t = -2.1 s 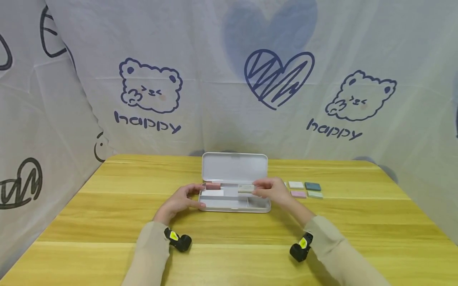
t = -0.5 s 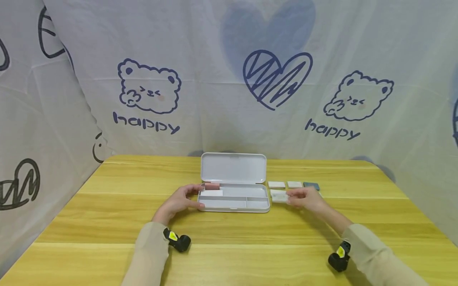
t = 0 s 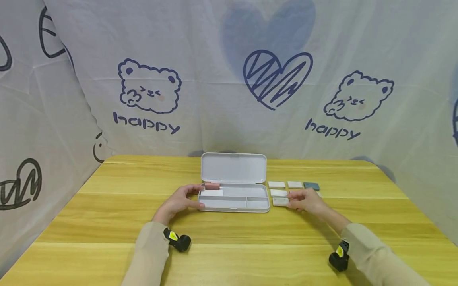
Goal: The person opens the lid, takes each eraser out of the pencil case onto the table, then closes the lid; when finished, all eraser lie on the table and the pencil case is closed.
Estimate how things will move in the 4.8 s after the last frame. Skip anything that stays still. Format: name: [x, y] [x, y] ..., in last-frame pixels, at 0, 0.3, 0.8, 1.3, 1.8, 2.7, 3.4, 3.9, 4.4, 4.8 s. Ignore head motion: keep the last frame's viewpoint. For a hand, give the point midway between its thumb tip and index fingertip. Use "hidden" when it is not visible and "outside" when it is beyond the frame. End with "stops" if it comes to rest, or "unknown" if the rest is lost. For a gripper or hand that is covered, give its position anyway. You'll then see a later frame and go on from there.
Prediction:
right hand: [282, 198] [283, 199] [283, 196] [277, 191] [262, 187] [234, 184] [220, 183] [220, 187] stops

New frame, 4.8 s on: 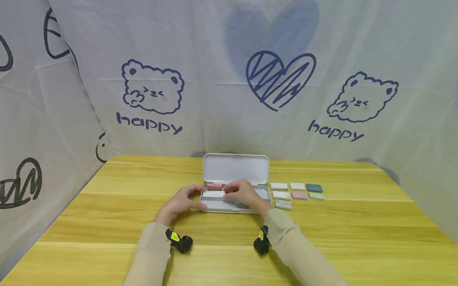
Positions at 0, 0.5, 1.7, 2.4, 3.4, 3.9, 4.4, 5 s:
long white eraser: [214, 194] [214, 194] [213, 193] [214, 192] [229, 191] [240, 191] [256, 191] [274, 196]
right hand: [222, 190] [221, 191] [221, 188] [222, 186] [238, 186] [249, 186] [264, 186] [281, 191]

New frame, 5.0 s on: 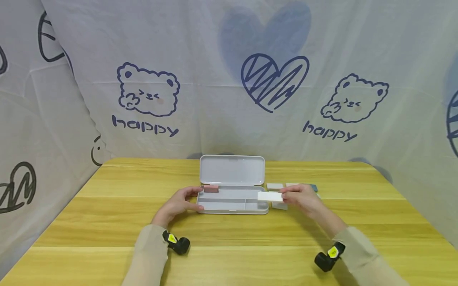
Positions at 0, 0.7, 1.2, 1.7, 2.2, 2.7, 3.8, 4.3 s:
long white eraser: [270, 196] [294, 200] [301, 201] stops
right hand: [277, 192] [299, 194] [306, 195] [304, 200] [305, 202] [306, 198] [285, 192] [268, 191]

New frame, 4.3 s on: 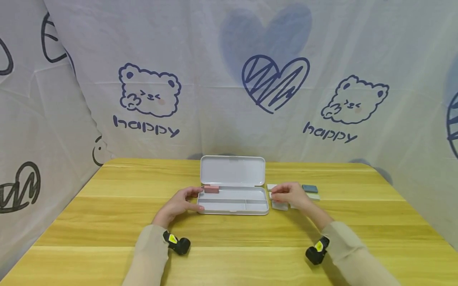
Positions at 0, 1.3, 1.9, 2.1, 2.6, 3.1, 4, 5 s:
salmon pink eraser: [211, 189] [211, 189] [211, 189] [211, 189] [211, 189] [212, 189] [212, 191] [224, 189]
right hand: [268, 191] [237, 183] [222, 185] [220, 185] [217, 185] [216, 186] [216, 185] [228, 182]

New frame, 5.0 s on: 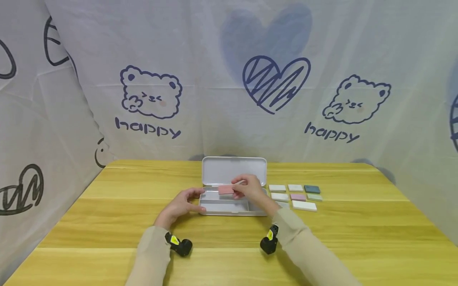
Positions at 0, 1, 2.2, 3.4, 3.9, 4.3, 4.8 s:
salmon pink eraser: [226, 190] [248, 194] [285, 201] [323, 206] stops
right hand: [230, 183] [252, 188] [286, 196] [322, 201] [326, 201] [323, 202] [324, 205]

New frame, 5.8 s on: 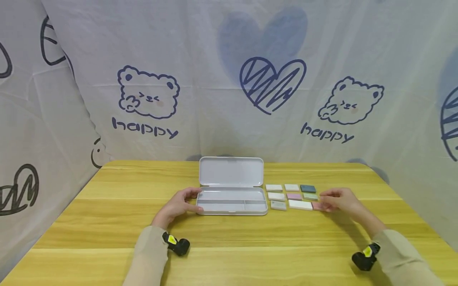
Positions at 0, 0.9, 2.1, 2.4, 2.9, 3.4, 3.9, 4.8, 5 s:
right hand: [314, 194] [286, 187] [254, 182] [248, 177] [239, 168] [235, 160] stops

